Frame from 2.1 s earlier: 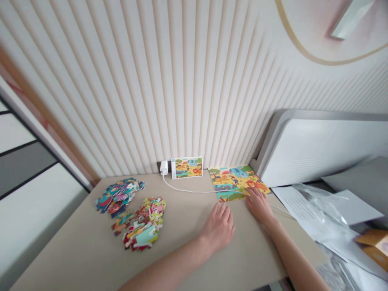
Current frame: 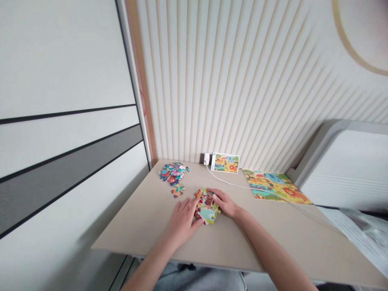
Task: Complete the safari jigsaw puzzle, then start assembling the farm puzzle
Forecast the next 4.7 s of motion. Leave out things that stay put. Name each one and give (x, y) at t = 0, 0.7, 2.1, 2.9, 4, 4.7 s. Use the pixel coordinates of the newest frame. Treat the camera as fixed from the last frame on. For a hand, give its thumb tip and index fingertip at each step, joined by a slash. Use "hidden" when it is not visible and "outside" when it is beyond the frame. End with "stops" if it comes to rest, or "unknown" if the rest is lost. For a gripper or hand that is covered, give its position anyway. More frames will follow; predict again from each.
pile of farm puzzle pieces: (207, 206) (211, 199) stops
left hand: (200, 219)/(200, 200) (209, 212)/(208, 189) stops
right hand: (212, 197)/(206, 190) (213, 205)/(213, 185) (207, 202)/(209, 185) (210, 215)/(210, 186) (211, 212)/(209, 188) (211, 210)/(209, 189)

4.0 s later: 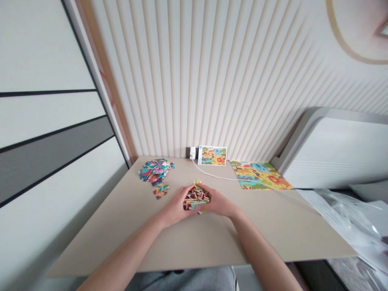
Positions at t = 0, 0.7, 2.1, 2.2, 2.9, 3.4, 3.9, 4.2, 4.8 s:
left hand: (198, 212)/(195, 186) (198, 211)/(195, 185) (191, 202)/(195, 188) (190, 203)/(195, 189) (189, 205)/(196, 191) (193, 209)/(195, 190) stops

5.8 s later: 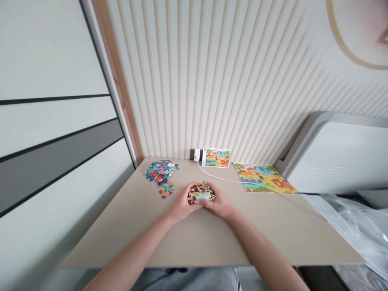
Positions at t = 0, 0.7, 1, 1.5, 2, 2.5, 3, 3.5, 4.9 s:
pile of farm puzzle pieces: (201, 193) (221, 186) (226, 189) (217, 192) stops
tan and yellow puzzle piece: hidden (198, 198) (199, 199) (199, 200) (198, 200) (199, 203) (202, 212) stops
left hand: (202, 204)/(197, 183) (195, 205)/(198, 196) (195, 204)/(199, 200) (195, 204)/(198, 201) (194, 204)/(199, 197) (196, 209)/(199, 200) (197, 214)/(204, 208) (200, 214)/(208, 201) (201, 215)/(202, 206)
right hand: (202, 202)/(203, 184) (223, 183)/(223, 184) (229, 185)/(230, 191) (222, 188)/(222, 181) (220, 192)/(219, 186) (217, 196)/(217, 185) (210, 199)/(209, 185) (217, 196)/(216, 188) (219, 189)/(220, 180)

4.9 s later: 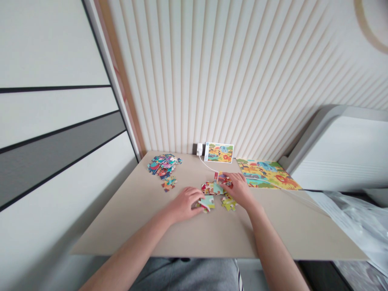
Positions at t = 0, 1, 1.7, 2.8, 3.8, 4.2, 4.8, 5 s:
pile of farm puzzle pieces: (218, 189) (213, 190) (217, 186) (225, 189) (234, 189) (234, 190) (219, 195) (224, 192)
red barn door puzzle piece: hidden hidden hidden (199, 197) (190, 212) stops
left hand: (203, 208)/(205, 200) (194, 193)/(196, 188) (194, 191)/(197, 189) (197, 208)/(197, 197) (185, 221)/(188, 208) (190, 218)/(192, 199) (194, 194)/(195, 189) (196, 194)/(198, 189)
right hand: (222, 184)/(222, 175) (209, 196)/(208, 181) (216, 188)/(215, 176) (209, 207)/(205, 188) (209, 195)/(207, 189) (203, 192)/(200, 190) (218, 182)/(215, 181) (230, 187)/(226, 179)

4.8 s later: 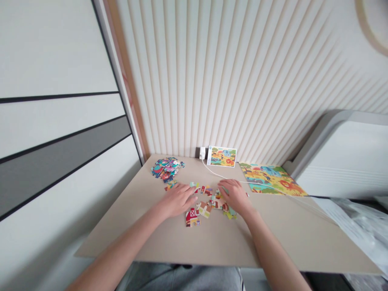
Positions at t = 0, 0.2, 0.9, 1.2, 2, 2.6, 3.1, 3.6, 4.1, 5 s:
mint green puzzle piece: hidden (233, 206) (261, 214) (263, 217) stops
red barn window puzzle piece: (206, 191) (206, 191) (206, 191) (206, 191) (201, 184) (198, 185) (197, 185) (200, 186) (232, 186) (258, 205)
left hand: (197, 198)/(197, 193) (199, 198)/(201, 193) (204, 218)/(212, 203) (206, 218)/(213, 203) (189, 193)/(194, 190) (188, 193)/(194, 187) (188, 193)/(195, 187) (189, 194)/(196, 188) (189, 194)/(197, 193) (196, 196)/(197, 196)
right hand: (221, 187)/(218, 186) (233, 192)/(229, 184) (257, 214)/(251, 201) (255, 210)/(253, 199) (203, 185)/(203, 178) (204, 196)/(202, 188) (203, 195)/(201, 188) (209, 196)/(204, 191) (242, 190)/(237, 186) (267, 212)/(263, 206)

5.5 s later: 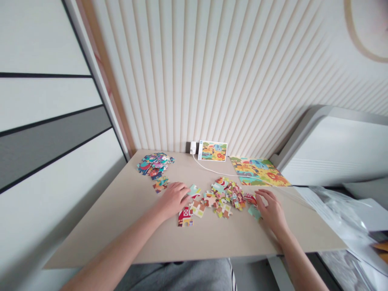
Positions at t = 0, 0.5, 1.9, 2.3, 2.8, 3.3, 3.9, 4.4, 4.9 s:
stack of puzzle picture cards: (213, 151) (213, 150) (197, 173) (203, 176) (196, 169) (197, 172) (199, 176) (206, 176) (207, 179)
left hand: (189, 195)/(192, 194) (184, 189)/(188, 190) (182, 189)/(182, 177) (183, 195)/(193, 188) (184, 194)/(188, 183) (179, 189)/(184, 178) (181, 185)/(176, 167) (180, 183)/(175, 166) (177, 183)/(175, 182)
right hand: (257, 196)/(254, 192) (225, 158)/(227, 155) (218, 181)/(227, 187) (226, 174)/(223, 176) (220, 178)/(219, 165) (221, 180)/(216, 170) (220, 177)/(216, 177) (243, 168)/(240, 181) (230, 173)/(230, 179)

